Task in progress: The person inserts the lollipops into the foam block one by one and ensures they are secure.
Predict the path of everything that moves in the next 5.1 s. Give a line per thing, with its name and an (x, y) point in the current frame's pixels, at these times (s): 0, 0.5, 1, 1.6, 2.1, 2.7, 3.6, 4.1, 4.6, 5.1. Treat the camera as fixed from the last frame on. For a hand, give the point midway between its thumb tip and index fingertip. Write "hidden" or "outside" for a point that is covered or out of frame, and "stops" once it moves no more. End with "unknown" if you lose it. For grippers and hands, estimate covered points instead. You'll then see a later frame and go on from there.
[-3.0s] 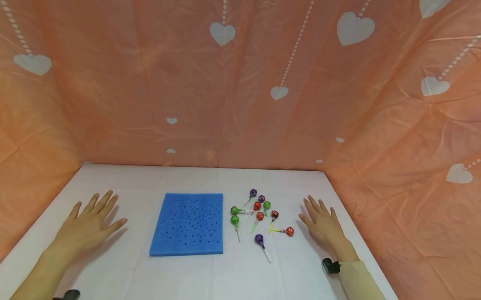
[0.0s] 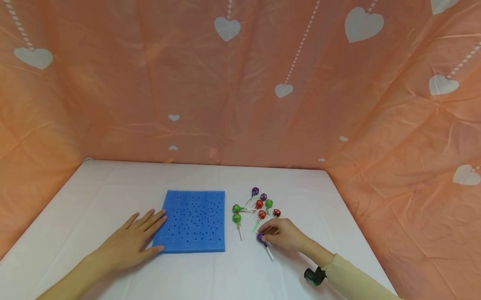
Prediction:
purple lollipop with white stick: (262, 238) (261, 239) (254, 226) (234, 211) (219, 202) (202, 191) (183, 183) (180, 185) (178, 186) (176, 189)
right hand: (259, 236) (258, 236) (252, 224) (231, 209) (215, 199) (199, 188) (179, 182) (175, 184) (173, 184) (171, 187)

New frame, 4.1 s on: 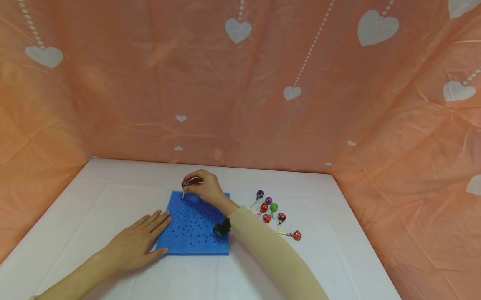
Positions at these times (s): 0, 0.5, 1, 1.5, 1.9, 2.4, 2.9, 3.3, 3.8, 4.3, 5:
right hand: (181, 184) (178, 185) (177, 188) (175, 189) (176, 189) (183, 186) (211, 182) (247, 186) (286, 202) (295, 226) (293, 234)

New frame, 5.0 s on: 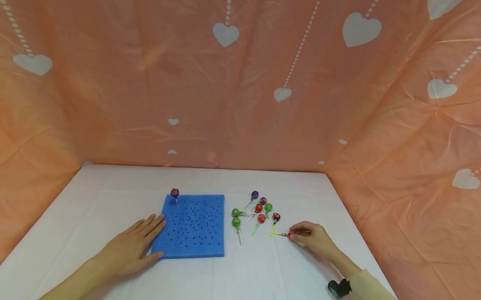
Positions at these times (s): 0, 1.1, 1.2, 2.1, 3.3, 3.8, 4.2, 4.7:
red lollipop with yellow stick: (290, 236) (280, 218) (275, 217) (240, 204) (212, 185) (201, 186) (195, 187) (190, 187)
right hand: (287, 234) (277, 217) (272, 215) (238, 203) (208, 183) (197, 184) (190, 185) (185, 185)

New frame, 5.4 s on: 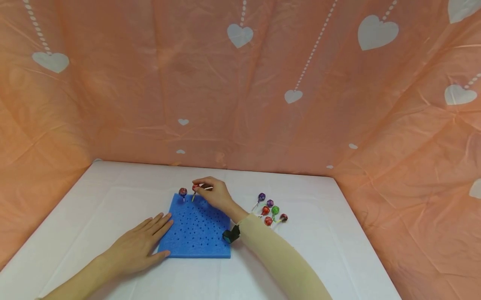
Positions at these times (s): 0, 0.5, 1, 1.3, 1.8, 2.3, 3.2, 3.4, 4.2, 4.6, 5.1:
right hand: (191, 186) (189, 191) (188, 192) (189, 190) (198, 191) (220, 190) (280, 197) (286, 202) (283, 215) stops

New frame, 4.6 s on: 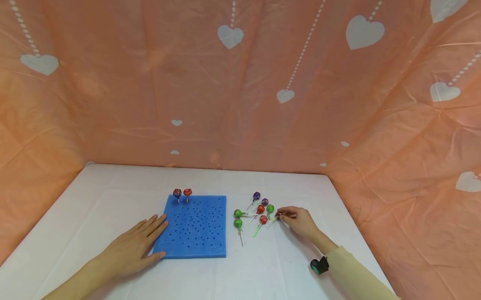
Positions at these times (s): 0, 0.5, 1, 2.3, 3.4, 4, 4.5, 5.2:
dark red lollipop with yellow stick: (278, 216) (278, 216) (280, 214) (259, 197) (229, 192) (214, 190) (207, 190) (200, 190)
right hand: (277, 214) (276, 215) (278, 212) (256, 197) (226, 190) (212, 188) (203, 188) (195, 189)

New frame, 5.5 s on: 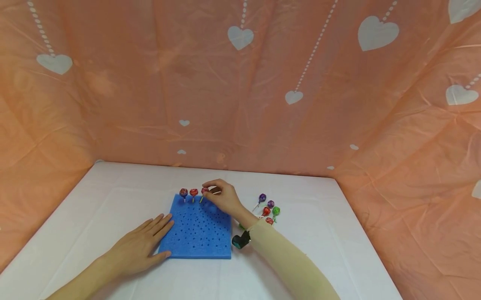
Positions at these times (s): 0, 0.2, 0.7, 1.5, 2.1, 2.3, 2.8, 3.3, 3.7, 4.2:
right hand: (200, 190) (199, 190) (198, 193) (201, 191) (222, 192) (232, 194) (258, 202) (266, 215) (268, 219) (265, 221)

